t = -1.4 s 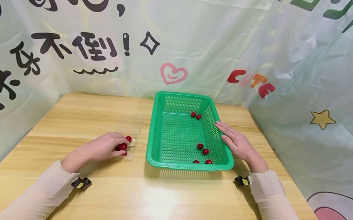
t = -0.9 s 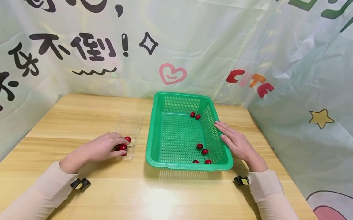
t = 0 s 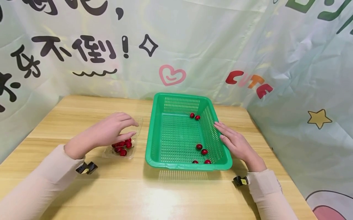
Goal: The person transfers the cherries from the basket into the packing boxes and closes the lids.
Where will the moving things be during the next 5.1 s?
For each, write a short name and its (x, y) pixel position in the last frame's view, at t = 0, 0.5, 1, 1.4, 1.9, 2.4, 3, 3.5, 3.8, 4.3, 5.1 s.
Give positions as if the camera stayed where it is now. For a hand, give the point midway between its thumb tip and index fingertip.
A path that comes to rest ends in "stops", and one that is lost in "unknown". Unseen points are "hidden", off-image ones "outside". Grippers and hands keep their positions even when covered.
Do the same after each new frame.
left hand: (140, 131) (162, 126) (185, 121) (200, 115) (211, 121) (212, 133) (210, 143) (204, 150) (203, 152) (202, 151) (207, 147)

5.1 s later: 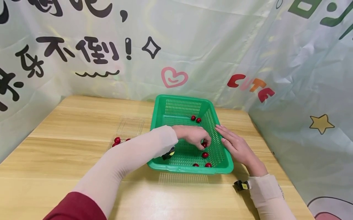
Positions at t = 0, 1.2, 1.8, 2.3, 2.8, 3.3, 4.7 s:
red cherry: (204, 144) (205, 129) (195, 116) (181, 112) (164, 112) (150, 117) (121, 140)
left hand: (208, 150) (209, 132) (198, 119) (185, 114) (168, 113) (154, 119) (127, 143)

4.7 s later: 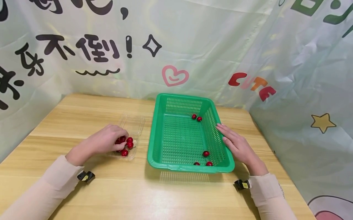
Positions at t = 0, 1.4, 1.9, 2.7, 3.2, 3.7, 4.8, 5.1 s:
red cherry: (122, 139) (128, 145) (131, 152) stops
left hand: (128, 142) (133, 146) (143, 131) (179, 118) (198, 120) (206, 128) (211, 154) (210, 156)

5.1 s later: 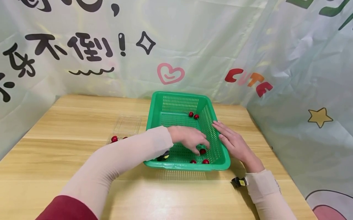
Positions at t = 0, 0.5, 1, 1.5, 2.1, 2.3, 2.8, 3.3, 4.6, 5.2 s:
red cherry: (202, 152) (200, 151) (200, 149) (200, 138) (196, 125) (192, 120) (182, 117) (169, 114) (132, 118) (121, 129)
left hand: (207, 154) (203, 156) (202, 153) (203, 143) (200, 130) (196, 125) (187, 121) (174, 118) (137, 122) (125, 133)

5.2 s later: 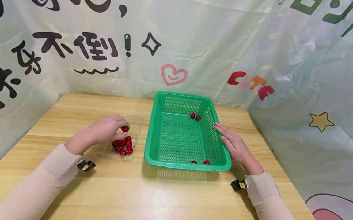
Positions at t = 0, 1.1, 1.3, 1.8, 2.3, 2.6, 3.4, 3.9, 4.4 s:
red cherry: (125, 128) (123, 133) (124, 133) (125, 138) stops
left hand: (129, 132) (127, 136) (128, 136) (129, 140) (140, 120) (154, 114) (186, 108) (198, 108) (201, 110)

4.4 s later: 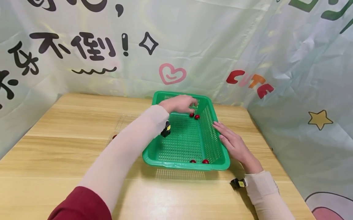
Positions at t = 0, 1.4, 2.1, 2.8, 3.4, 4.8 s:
red cherry: (191, 115) hidden hidden (191, 111) (181, 100) (137, 116)
left hand: (200, 110) (199, 120) (191, 121) (193, 115) (186, 105) (142, 119)

